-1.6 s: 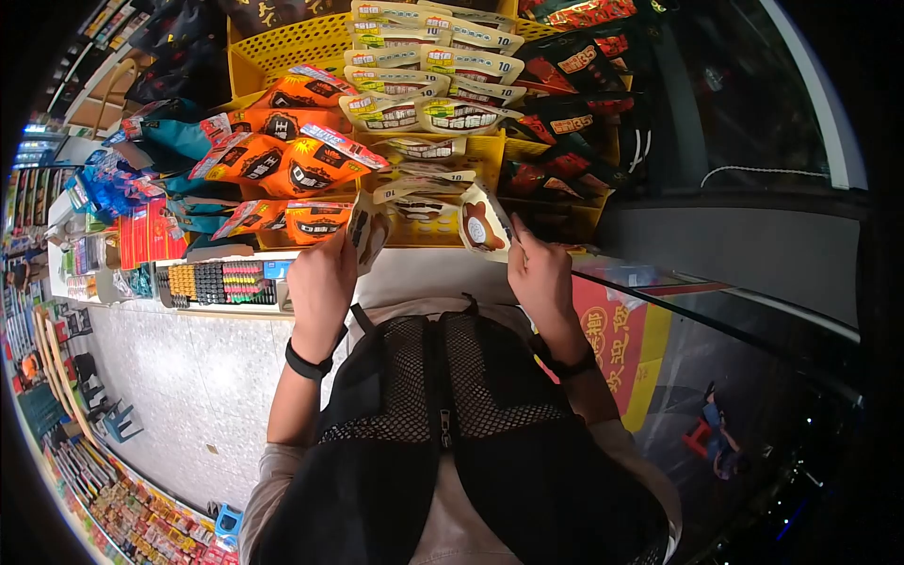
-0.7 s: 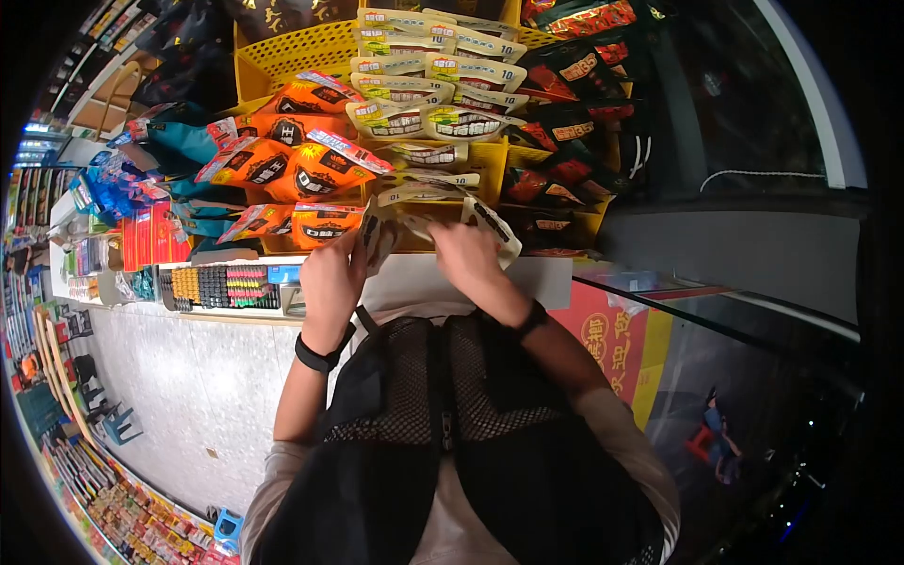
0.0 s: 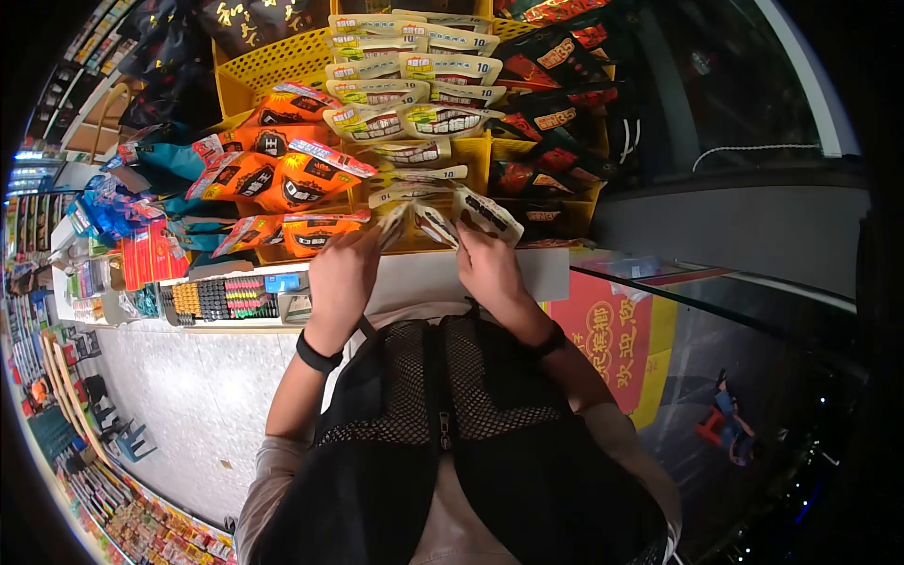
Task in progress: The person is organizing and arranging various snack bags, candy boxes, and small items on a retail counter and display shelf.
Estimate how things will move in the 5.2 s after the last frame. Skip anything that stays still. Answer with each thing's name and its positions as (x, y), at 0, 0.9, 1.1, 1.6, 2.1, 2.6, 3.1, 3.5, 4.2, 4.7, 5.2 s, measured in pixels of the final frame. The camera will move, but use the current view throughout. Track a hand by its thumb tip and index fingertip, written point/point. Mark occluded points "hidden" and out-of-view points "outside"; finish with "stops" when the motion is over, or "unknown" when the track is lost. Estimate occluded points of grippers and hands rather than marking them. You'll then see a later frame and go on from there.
cream snack pouch: (489, 218) (489, 218) (489, 218) (489, 239) (409, 249) (403, 254) (411, 252) (419, 241) (418, 247) (410, 240) (420, 234)
left hand: (374, 245)/(374, 234) (376, 244)/(371, 227) (381, 240)/(372, 220) (421, 270)/(419, 245) (391, 260)/(384, 243) (399, 269)/(400, 253) (390, 266)/(387, 255) (366, 244)/(358, 231) (367, 269)/(355, 278) (385, 258)/(381, 264) (370, 227)/(368, 219)
right hand: (465, 245)/(458, 220) (451, 243)/(442, 210) (449, 252)/(446, 221) (518, 244)/(524, 235) (442, 258)/(426, 246) (423, 252)/(413, 242) (431, 263)/(419, 250) (467, 236)/(469, 222) (472, 258)/(480, 226) (448, 246)/(445, 227) (470, 180)/(472, 159)

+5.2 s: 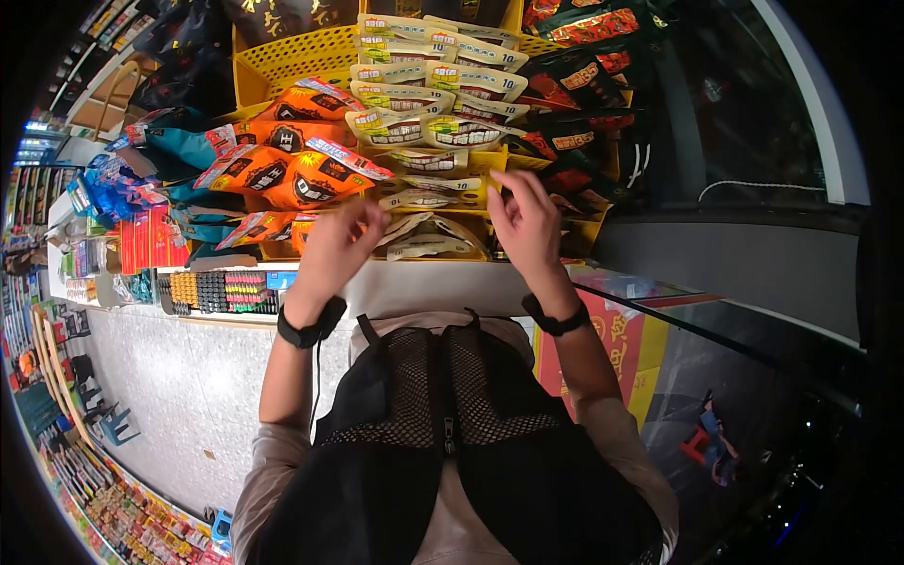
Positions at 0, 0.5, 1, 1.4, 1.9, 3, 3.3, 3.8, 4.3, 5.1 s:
left hand: (386, 234)/(383, 225) (415, 198)/(419, 160) (402, 107)/(397, 72) (386, 90)/(391, 82) outside outside outside outside outside outside
right hand: (488, 196)/(493, 176) (448, 193)/(446, 178) (472, 111)/(482, 84) (482, 98)/(486, 96) (495, 26)/(505, 16) outside outside outside outside outside

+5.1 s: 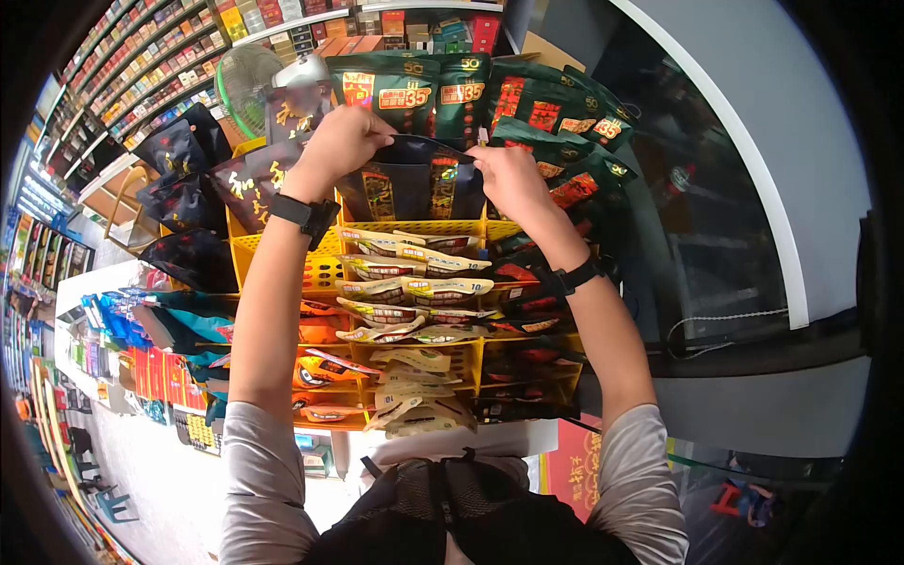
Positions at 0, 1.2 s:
left hand: (388, 138)/(391, 132) (375, 150)/(355, 134)
right hand: (481, 167)/(464, 157) (465, 149)/(456, 130)

